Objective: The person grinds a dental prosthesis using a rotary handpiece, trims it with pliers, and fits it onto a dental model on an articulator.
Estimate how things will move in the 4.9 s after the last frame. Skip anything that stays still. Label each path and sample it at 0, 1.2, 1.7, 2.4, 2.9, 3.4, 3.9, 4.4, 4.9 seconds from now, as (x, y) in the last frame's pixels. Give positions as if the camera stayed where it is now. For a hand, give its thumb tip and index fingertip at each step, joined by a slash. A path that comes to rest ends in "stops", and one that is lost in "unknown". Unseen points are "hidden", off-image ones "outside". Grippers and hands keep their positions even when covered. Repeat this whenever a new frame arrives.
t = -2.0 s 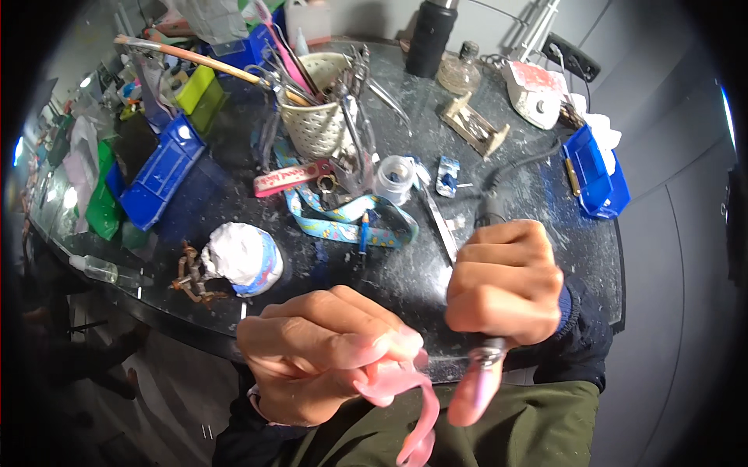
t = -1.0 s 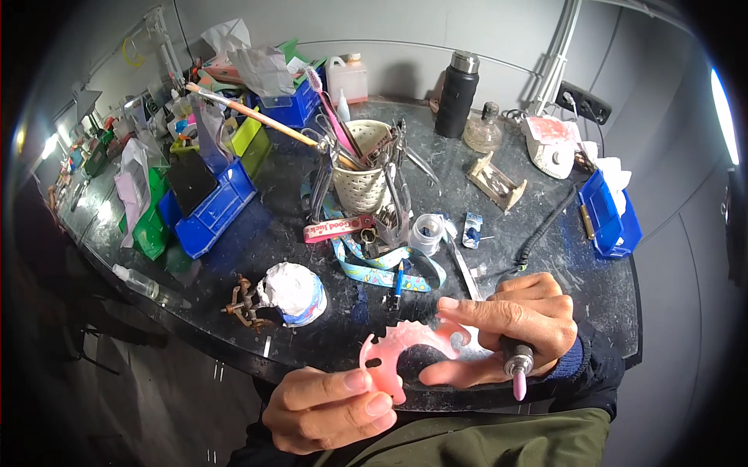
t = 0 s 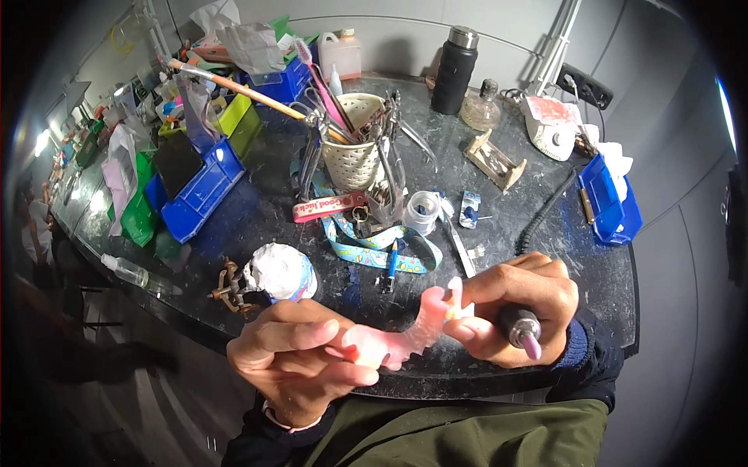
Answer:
pink partial denture: (403, 339) (299, 346) (292, 327) (283, 321) (278, 322) (296, 318) (299, 328) (331, 363) (339, 363)
black rotary handpiece: (518, 320) hidden (502, 152) stops
steel cutting pliers: (309, 160) (309, 160) (309, 160) (313, 154) (391, 164) (391, 425) (424, 419) (427, 344) (421, 349)
left hand: (377, 370)/(330, 313) (311, 347)/(316, 341) (302, 327)/(312, 323) (287, 319)/(300, 309) (285, 317)/(294, 308) (298, 317)/(307, 297) (301, 327)/(319, 312) (346, 361)/(343, 338) (361, 367)/(352, 334)
right hand: (446, 329)/(454, 300) (475, 123)/(484, 120) (383, 167)/(405, 172) (327, 126)/(352, 127) (507, 116)/(456, 106) (391, 411)/(382, 415) (411, 429)/(379, 399) (436, 357)/(447, 337) (433, 357)/(440, 338)

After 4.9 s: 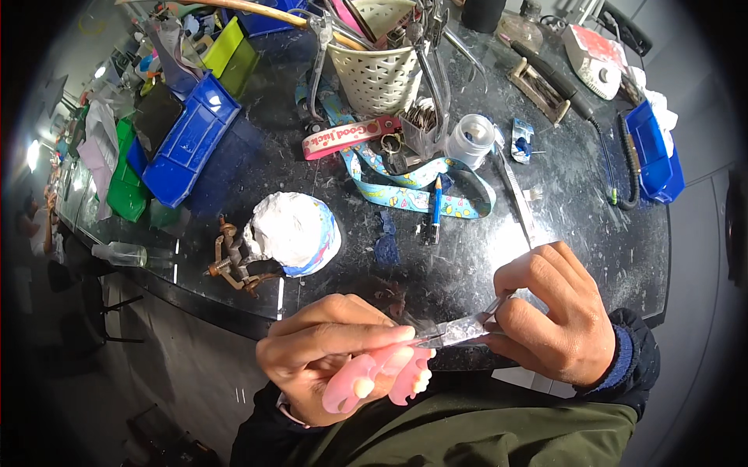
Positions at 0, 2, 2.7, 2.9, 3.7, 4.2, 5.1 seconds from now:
pink partial denture: (381, 365) (405, 370) (408, 367) (413, 367) (414, 362) (422, 376) (428, 380)
steel cutting pliers: (477, 325) (482, 334) (475, 325) (479, 326) (486, 320) (488, 334) (569, 335)
left hand: (409, 367)/(397, 325) (417, 357)/(427, 328) (415, 362)/(416, 328) (429, 370)/(420, 331) (425, 357)/(428, 319) (419, 381)/(438, 331) (421, 379)/(452, 359)
right hand: (491, 334)/(505, 314) (486, 344)/(506, 319) (476, 342)/(515, 317) (480, 340)/(517, 314) (487, 337)/(522, 308) (497, 336)/(508, 310) (520, 360)/(559, 336)

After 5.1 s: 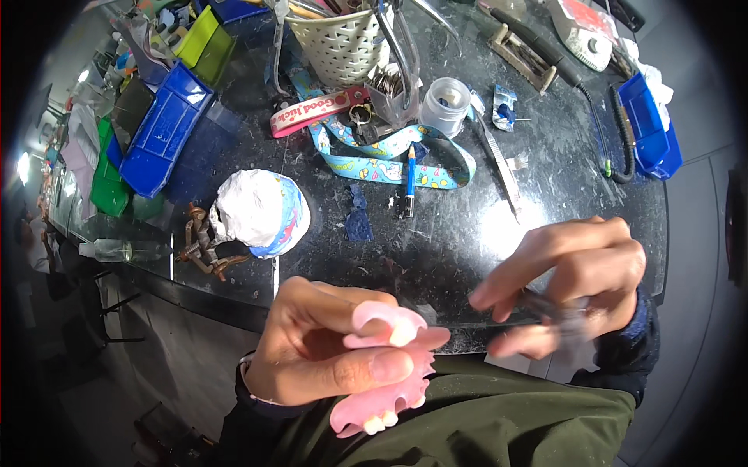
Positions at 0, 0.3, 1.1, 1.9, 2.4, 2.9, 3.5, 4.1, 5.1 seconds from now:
pink partial denture: (395, 368) (406, 337) (402, 300) (368, 315) (372, 315) (361, 297) (359, 289) (358, 296) (342, 287)
steel cutting pliers: (559, 321) (521, 399) (519, 367) (456, 333) (451, 333) (440, 327) (425, 326) (441, 318) (436, 303)
left hand: (386, 367)/(423, 345) (400, 338)/(442, 338) (374, 365)/(339, 254) (321, 357)/(291, 239) (336, 341)/(308, 243) (326, 332)/(297, 250) (334, 329)/(317, 273) (324, 344)/(289, 237) (311, 331)/(260, 225)
right hand: (502, 347)/(547, 322) (488, 346)/(524, 340) (482, 344)/(515, 327) (465, 357)/(477, 335) (461, 358)/(470, 336) (447, 352)/(459, 346) (423, 344)/(451, 327) (445, 346)/(448, 325) (438, 324)/(462, 301)

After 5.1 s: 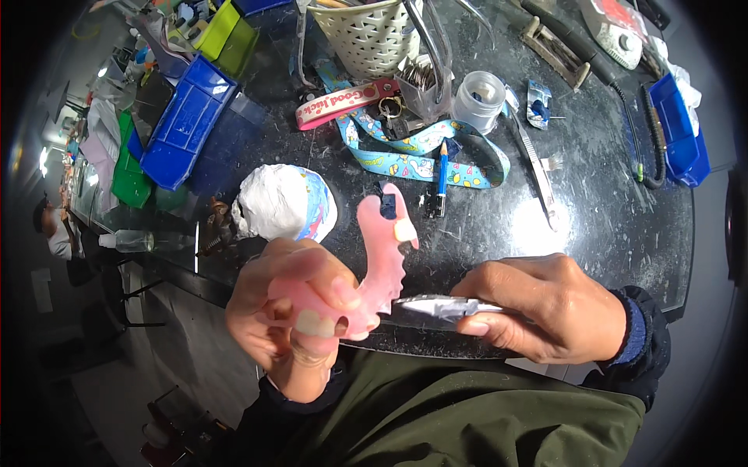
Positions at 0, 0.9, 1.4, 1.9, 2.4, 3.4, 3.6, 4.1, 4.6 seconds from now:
pink partial denture: (369, 290) (386, 302) (363, 278) (414, 311) (531, 283) (368, 410) (361, 439) (273, 334) (316, 348)
steel cutting pliers: (465, 307) (468, 302) (476, 280) (503, 250) (475, 256) stops
articulator with blue and white dental models: (275, 207) (275, 207) (275, 207) (275, 207) (275, 207) (176, 319) (174, 327) (295, 367) (320, 378)
left hand: (334, 335)/(282, 222) (361, 334)/(351, 272) (358, 345)/(320, 258) (376, 354)/(395, 342) (384, 315)/(336, 249) (165, 366)/(214, 197) (150, 366)/(199, 206) (237, 361)/(340, 240) (285, 395)/(362, 288)
right hand: (466, 331)/(493, 306) (467, 321)/(499, 299) (483, 300)/(510, 277) (512, 278)/(510, 252) (526, 282)/(500, 248) (333, 384)/(289, 330) (344, 385)/(304, 355) (325, 322)/(315, 297) (347, 387)/(306, 295)

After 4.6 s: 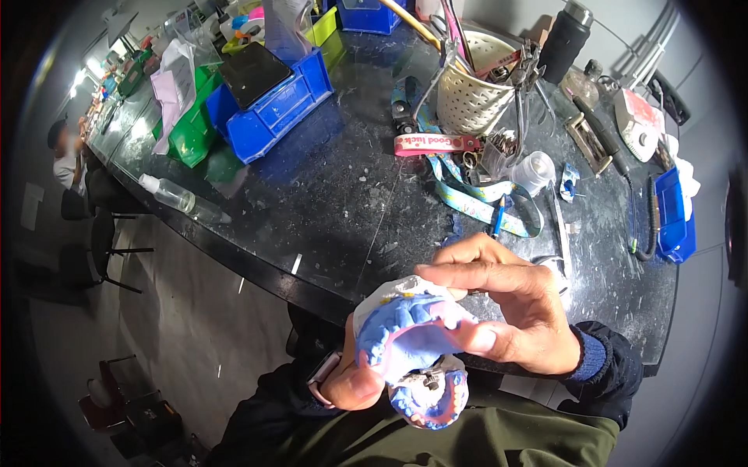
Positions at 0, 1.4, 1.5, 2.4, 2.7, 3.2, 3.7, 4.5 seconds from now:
pink partial denture: (409, 327) (435, 317) (435, 318) (413, 278) (411, 283) (415, 290) (397, 279) (425, 297)
articulator with blue and white dental models: (415, 350) (435, 343) (437, 342) (429, 336) (427, 339) (429, 338) (420, 333) (449, 329)
left hand: (357, 373)/(436, 290) (401, 362)/(454, 284) (400, 363)/(454, 287) (356, 298)/(425, 267) (343, 301)/(416, 267) (367, 319)/(427, 275) (330, 310)/(403, 260) (420, 322)/(412, 277)
right hand: (450, 350)/(428, 276) (442, 329)/(414, 268) (444, 333)/(413, 275) (457, 269)/(412, 243) (459, 270)/(408, 245) (452, 276)/(404, 250) (445, 280)/(396, 241) (437, 303)/(392, 257)

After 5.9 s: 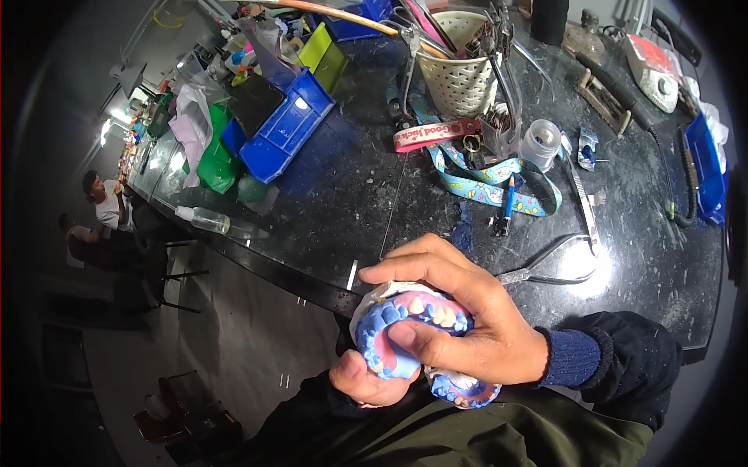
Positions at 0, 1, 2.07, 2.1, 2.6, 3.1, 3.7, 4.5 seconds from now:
pink partial denture: (395, 329) (294, 248) (425, 299) (423, 300) (332, 279) (332, 278) (451, 393) (465, 419)
articulator with blue and white dental models: (421, 344) (376, 298) (419, 335) (418, 337) (413, 330) (420, 333) (543, 347) (556, 362)
left hand: (366, 352)/(373, 300) (282, 258)/(336, 214) (358, 349)/(410, 257) (357, 351)/(410, 258) (316, 284)/(336, 239) (328, 280)/(342, 249) (427, 418)/(475, 329) (437, 399)/(471, 373)
right hand: (406, 334)/(372, 274) (465, 426)/(530, 263) (400, 381)/(478, 290) (401, 381)/(478, 291) (408, 384)/(528, 324) (513, 357)/(556, 317) (643, 370)/(629, 250) (661, 361)/(646, 261)

